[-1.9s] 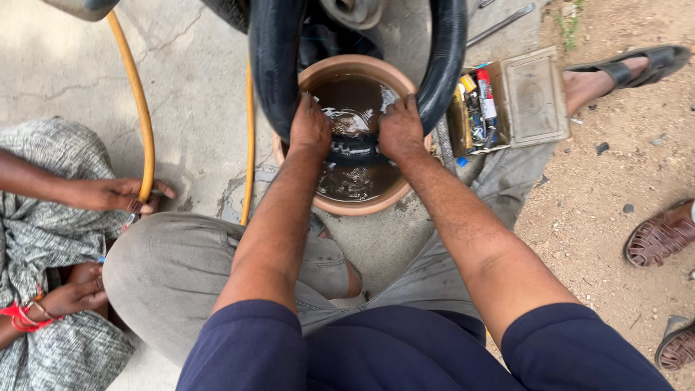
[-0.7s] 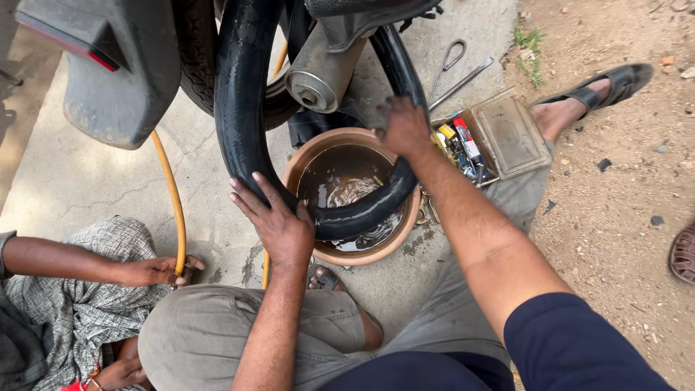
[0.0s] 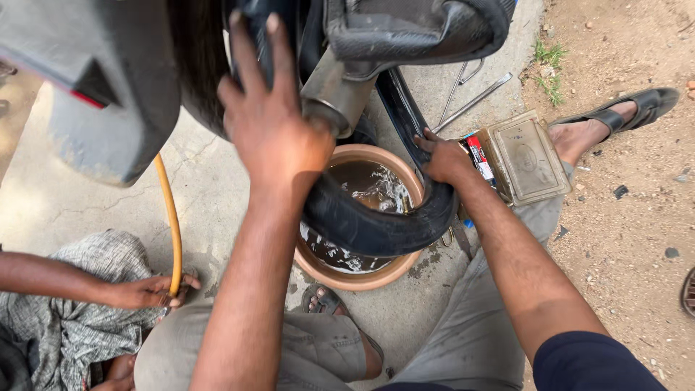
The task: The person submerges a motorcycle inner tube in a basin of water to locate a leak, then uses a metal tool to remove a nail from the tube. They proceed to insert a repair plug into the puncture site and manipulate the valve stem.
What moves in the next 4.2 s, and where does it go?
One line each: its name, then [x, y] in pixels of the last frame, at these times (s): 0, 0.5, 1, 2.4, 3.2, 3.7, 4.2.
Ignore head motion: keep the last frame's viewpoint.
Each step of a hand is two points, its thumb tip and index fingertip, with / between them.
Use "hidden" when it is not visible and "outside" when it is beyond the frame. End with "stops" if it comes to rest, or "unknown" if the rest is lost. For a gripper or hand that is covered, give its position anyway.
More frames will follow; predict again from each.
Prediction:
black motorcycle inner tube: [337, 215] [241, 145] [251, 168] [271, 167] [242, 149] [220, 145] [243, 177]
left hand: [302, 122]/[267, 22] [314, 232]/[289, 173] [309, 209]/[300, 190] [319, 217]/[311, 198] [315, 217]/[310, 205] [323, 225]/[315, 215] [324, 220]/[325, 210]
right hand: [425, 168]/[415, 136] [407, 186]/[408, 180] [386, 217]/[387, 186] [383, 194]/[385, 183] [446, 187]/[450, 176] [473, 186]/[474, 178] [408, 199]/[409, 195]

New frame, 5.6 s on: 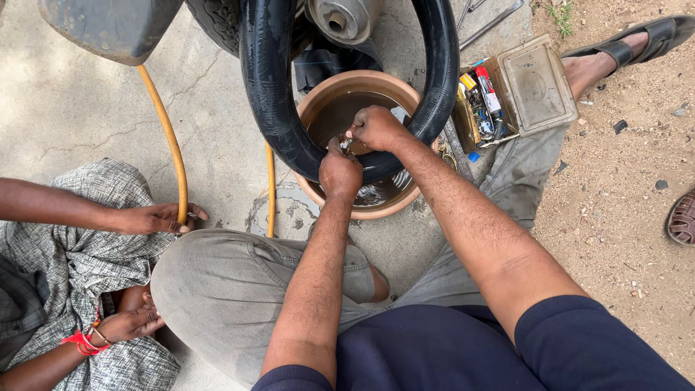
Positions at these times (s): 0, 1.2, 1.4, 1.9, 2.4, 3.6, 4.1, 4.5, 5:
black motorcycle inner tube: [271, 103] [270, 102] [270, 101] [274, 101] [281, 110] [282, 88] [276, 94] [271, 93] [268, 90]
left hand: [350, 156]/[339, 138] [349, 152]/[347, 151] [351, 154]/[347, 149] [350, 156]/[341, 146] [353, 148]/[350, 145] [358, 145]/[351, 137] [356, 151]/[351, 145] [353, 152]/[352, 150] [350, 152]/[351, 154]
right hand: [350, 134]/[357, 135] [353, 139]/[355, 142] [352, 144]/[352, 137] [354, 143]/[355, 137] [358, 140]/[353, 135] [358, 135]/[365, 138] [359, 141]/[362, 136] stops

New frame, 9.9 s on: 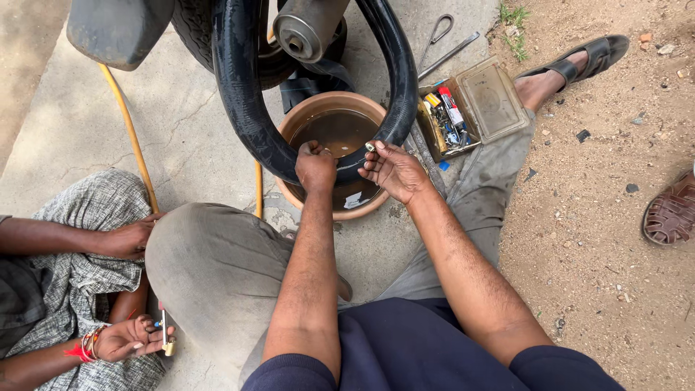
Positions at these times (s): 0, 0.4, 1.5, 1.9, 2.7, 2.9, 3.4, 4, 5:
small metal valve key: [369, 148] [365, 148] [360, 138] stops
thin metal pin: hidden hidden hidden [466, 132] [389, 140] [376, 145] [376, 144] [376, 142] [373, 137]
left hand: [325, 150]/[317, 143] [365, 149]/[363, 137] [363, 138]/[359, 136] [366, 137]/[364, 133] stops
right hand: [380, 144]/[371, 144] [371, 149]/[368, 146] [465, 142]/[468, 143] [466, 140]/[472, 142] [402, 151]/[400, 147] [385, 154]/[389, 154] [385, 153]/[388, 153] [384, 151]/[387, 150] [380, 144]/[378, 139]

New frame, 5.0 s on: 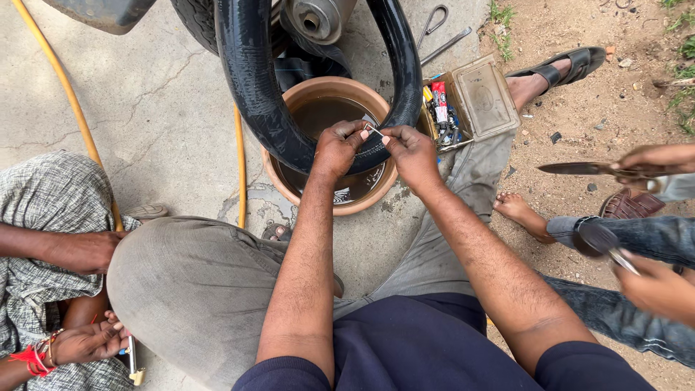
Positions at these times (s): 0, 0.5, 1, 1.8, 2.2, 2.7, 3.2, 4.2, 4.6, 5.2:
small metal valve key: [365, 127] [363, 130] [362, 130] [362, 131] [362, 129] [362, 132] [362, 134] [358, 141] [362, 142] [351, 133]
thin metal pin: [376, 130] [374, 135] [373, 135] [374, 134] [376, 135] [379, 137] [376, 139] [373, 141] [378, 144] [446, 128]
left hand: [369, 132]/[369, 125] [366, 134]/[367, 128] [366, 136]/[367, 130] [367, 136]/[367, 128] [364, 133]/[364, 127] [363, 135]/[364, 130] [362, 136]/[364, 130] [362, 143]/[367, 138] [364, 144]/[368, 141] [357, 131]/[352, 124]
right hand: [383, 138]/[380, 133] [387, 140]/[383, 140] [384, 140]/[379, 138] [383, 140]/[380, 134] [387, 145]/[384, 137] [391, 145]/[388, 136] [386, 145]/[385, 135] [387, 149]/[385, 143] [389, 145]/[387, 145] [446, 136]/[440, 126]

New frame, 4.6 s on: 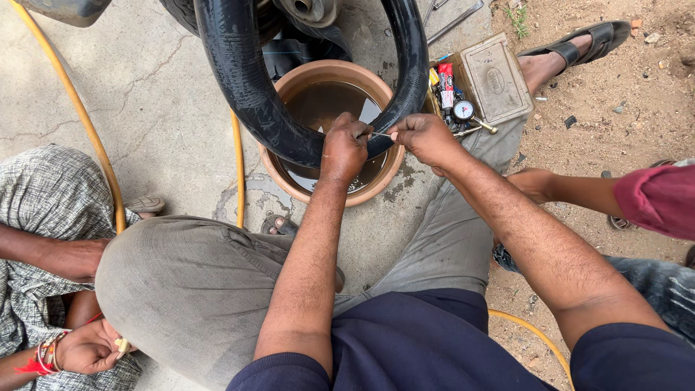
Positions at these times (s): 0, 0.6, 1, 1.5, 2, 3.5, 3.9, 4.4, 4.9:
black motorcycle inner tube: [241, 85] [241, 85] [241, 85] [239, 76] [243, 85] [246, 89] [244, 91] [246, 92] [252, 98]
small metal valve key: [364, 133] [353, 123] [350, 116] [340, 127] [335, 129] [328, 136] stops
thin metal pin: [381, 135] [453, 116] hidden hidden hidden hidden hidden hidden hidden
left hand: [366, 135]/[370, 131] [359, 121]/[353, 114] [339, 110]/[343, 114] [315, 107]/[307, 103] [330, 141]/[331, 133] [322, 144]/[324, 141] [322, 144]/[324, 141] [329, 143]/[326, 144] [327, 139]/[327, 144]
right hand: [393, 136]/[390, 135] [452, 124]/[446, 113] [377, 118]/[377, 112] [351, 127]/[349, 124] [341, 123]/[339, 123] [327, 129]/[335, 132] [328, 131]/[332, 132] [328, 137]/[330, 136] [330, 136]/[341, 136]

